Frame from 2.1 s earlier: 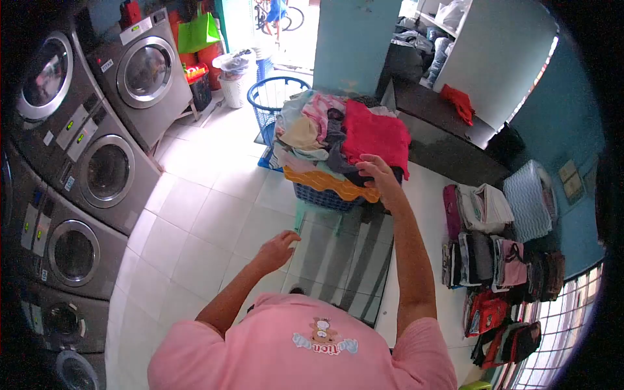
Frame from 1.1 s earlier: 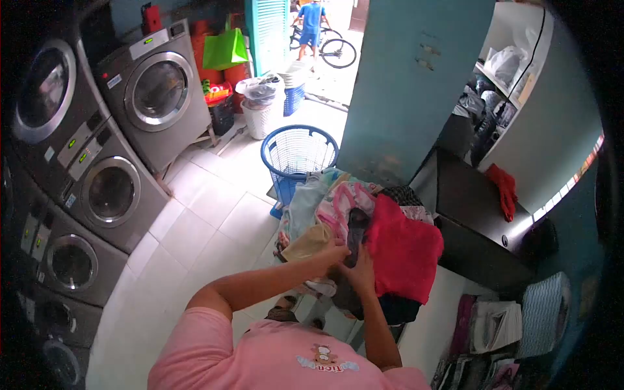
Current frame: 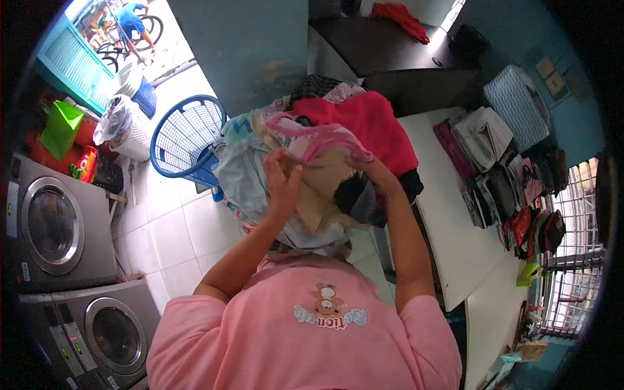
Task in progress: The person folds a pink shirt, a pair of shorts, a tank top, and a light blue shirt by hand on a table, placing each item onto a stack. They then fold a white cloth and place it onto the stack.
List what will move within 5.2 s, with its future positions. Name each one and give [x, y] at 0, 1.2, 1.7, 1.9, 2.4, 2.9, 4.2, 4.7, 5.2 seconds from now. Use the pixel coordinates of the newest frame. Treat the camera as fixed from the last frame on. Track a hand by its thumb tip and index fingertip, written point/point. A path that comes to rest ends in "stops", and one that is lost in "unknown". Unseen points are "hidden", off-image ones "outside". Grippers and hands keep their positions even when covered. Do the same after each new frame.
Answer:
hot pink sleeveless shirt: [371, 122] [525, 259] [503, 333] [512, 336] [509, 344] [511, 347] [540, 338] [555, 325] [553, 318]
gray NAVY tank top: [363, 202] [497, 247] [503, 319] [515, 321] [534, 334] stops
light pink printed tank top: [322, 139] [467, 238] [490, 300] [501, 297] [508, 324] stops
bunch of clothes with checkered and navy shorts: [356, 146] [482, 240] [480, 312] [492, 318] [491, 346] stops
left hand: [300, 170]/[290, 151] [499, 249]/[511, 241] [516, 318]/[524, 313] [529, 318]/[535, 315] [508, 275]/[506, 276] [497, 321]/[497, 319] [543, 335]/[544, 335] [562, 291]/[561, 293] [564, 279]/[564, 281]
right hand: [348, 161]/[342, 154] [498, 317]/[519, 306] [478, 361]/[485, 357] [488, 363]/[491, 360] [477, 364]/[479, 361] [473, 364]/[475, 366] [515, 331]/[521, 329] [549, 333]/[550, 333] [548, 331]/[550, 328]

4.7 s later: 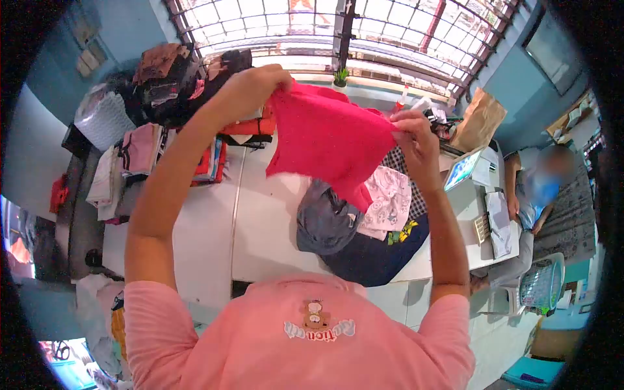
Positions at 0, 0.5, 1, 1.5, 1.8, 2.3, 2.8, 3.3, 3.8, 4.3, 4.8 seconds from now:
hot pink sleeveless shirt: [330, 136] [323, 131] [319, 114] [259, 148] [272, 187] [286, 201] [283, 201] [278, 171] [284, 175] stops
left hand: [274, 86]/[287, 84] [249, 80]/[260, 76] [255, 92]/[257, 81] [200, 108]/[198, 90] [285, 124]/[291, 114] [252, 186]/[249, 178] [253, 266]/[259, 256] [247, 175]/[251, 177] [255, 193]/[252, 188] [255, 182]/[248, 171] [260, 178]/[265, 169]
right hand: [393, 133]/[396, 126] [402, 122]/[402, 111] [407, 113]/[407, 111] [320, 188]/[328, 175] [323, 215]/[326, 198] [342, 233]/[350, 226] [351, 249]/[344, 242] [341, 178]/[343, 176] [340, 185]/[345, 183] [339, 178]/[346, 175] [332, 182]/[331, 171]

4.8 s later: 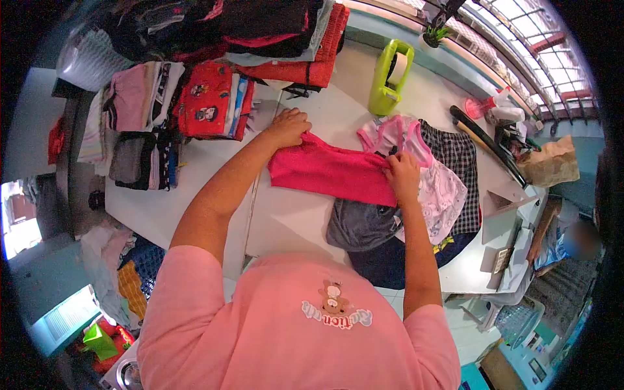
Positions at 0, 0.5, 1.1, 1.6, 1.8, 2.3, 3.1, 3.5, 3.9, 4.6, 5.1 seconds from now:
hot pink sleeveless shirt: [335, 172] [340, 172] [327, 175] [285, 170] [290, 167] [289, 177] [154, 195] [100, 165] [122, 159] [131, 158] [123, 160]
gray NAVY tank top: [360, 223] [360, 223] [360, 223] [360, 223] [360, 223] [360, 223] [360, 223] [360, 223] [360, 223] [372, 219] [384, 225]
left hand: [296, 139]/[305, 128] [299, 145]/[303, 138] [309, 189]/[299, 160] [306, 188]/[297, 164] [305, 188]/[297, 163] [280, 178]/[269, 162] [150, 193]/[147, 167] [82, 166]/[90, 154] [107, 163]/[108, 155] [139, 147]/[123, 135] [324, 226]/[330, 223]
right hand: [388, 172]/[392, 159] [388, 172]/[401, 165] [365, 164]/[371, 155] [283, 178]/[281, 160] [282, 182]/[279, 159] [287, 192]/[281, 170] [296, 191]/[297, 175] [329, 199]/[327, 190] [341, 208]/[340, 199] [362, 239]/[361, 234] [393, 251]/[395, 247]

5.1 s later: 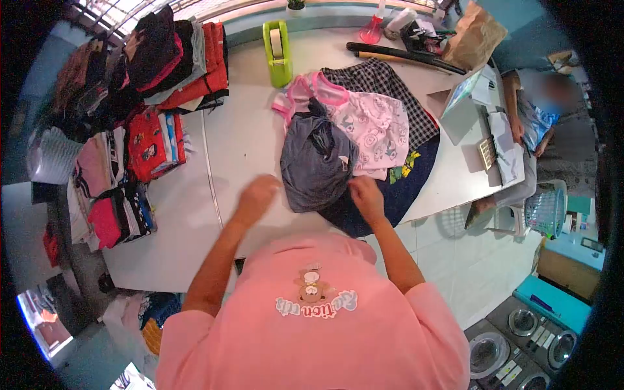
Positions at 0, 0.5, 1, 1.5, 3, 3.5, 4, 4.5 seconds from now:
gray NAVY tank top: [317, 161] [315, 152] [293, 126] [269, 122] [229, 69] [239, 122] [270, 179] [258, 177]
left hand: [273, 193]/[276, 188] [301, 183]/[299, 182] [298, 153]/[292, 138] [216, 151]/[204, 138] [110, 107]/[105, 108] [116, 142]/[108, 137] [250, 155]/[241, 142] [240, 181]/[225, 166]
right hand: [355, 188]/[354, 183] [322, 196]/[318, 188] [289, 106]/[278, 102] [335, 78]/[328, 75] [367, 25]/[369, 24] [383, 58]/[384, 54] [276, 137]/[261, 131] [276, 167]/[275, 147]

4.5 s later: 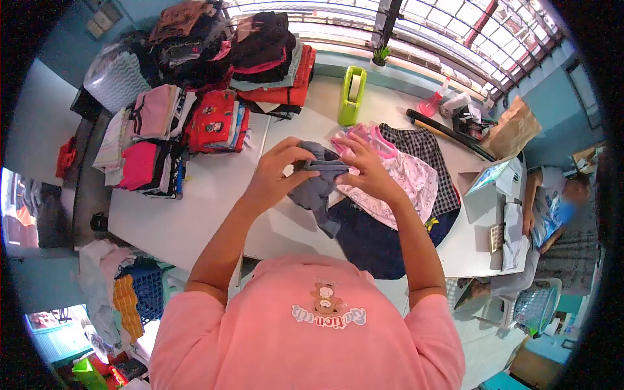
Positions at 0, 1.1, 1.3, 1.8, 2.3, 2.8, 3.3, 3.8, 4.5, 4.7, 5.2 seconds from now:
gray NAVY tank top: [318, 183] [245, 147] [255, 116] [285, 196] [285, 189] [289, 191] [258, 175] [203, 186] [137, 165] [132, 166] [146, 161]
left hand: [314, 175]/[309, 158] [226, 109]/[216, 88] [230, 121]/[223, 94] [260, 233]/[262, 215] [263, 175]/[255, 158] [268, 209]/[263, 195] [246, 205]/[256, 206] [184, 185]/[201, 176] [137, 173]/[139, 169] [131, 172]/[133, 169] [158, 156]/[143, 151]
right hand: [336, 181]/[340, 167] [297, 110]/[302, 92] [308, 119]/[309, 96] [303, 235]/[303, 225] [310, 172]/[320, 159] [300, 199]/[307, 194] [262, 171]/[271, 152] [221, 171]/[228, 151] [265, 178]/[267, 171] [271, 179]/[273, 172] [300, 200]/[298, 196]

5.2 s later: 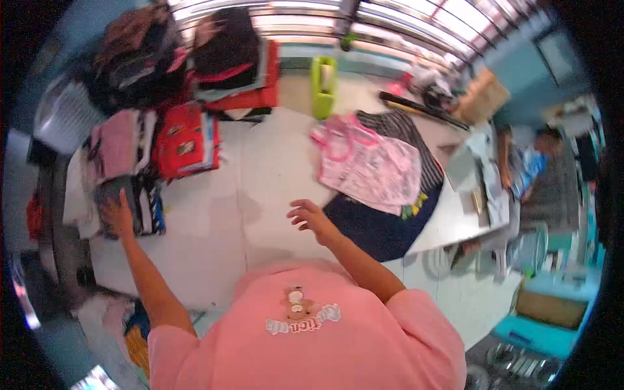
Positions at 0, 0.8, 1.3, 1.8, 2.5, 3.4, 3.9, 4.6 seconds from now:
light pink printed tank top: [369, 166] [373, 170] [381, 169] [378, 170] [377, 186] [187, 147] [224, 175] [264, 157]
left hand: [126, 194]/[109, 192] [262, 129]/[260, 96] [377, 188]/[381, 171] [376, 200]/[379, 187] [395, 157]/[396, 133] [101, 130]/[112, 116] [133, 103]/[145, 76] [294, 126]/[293, 103]
right hand: [296, 212]/[292, 206] [419, 195]/[416, 191] [410, 173]/[412, 174] [409, 172]/[413, 171] [424, 164]/[423, 141] [385, 143]/[383, 126] [277, 211]/[272, 172] [294, 198]/[282, 172]

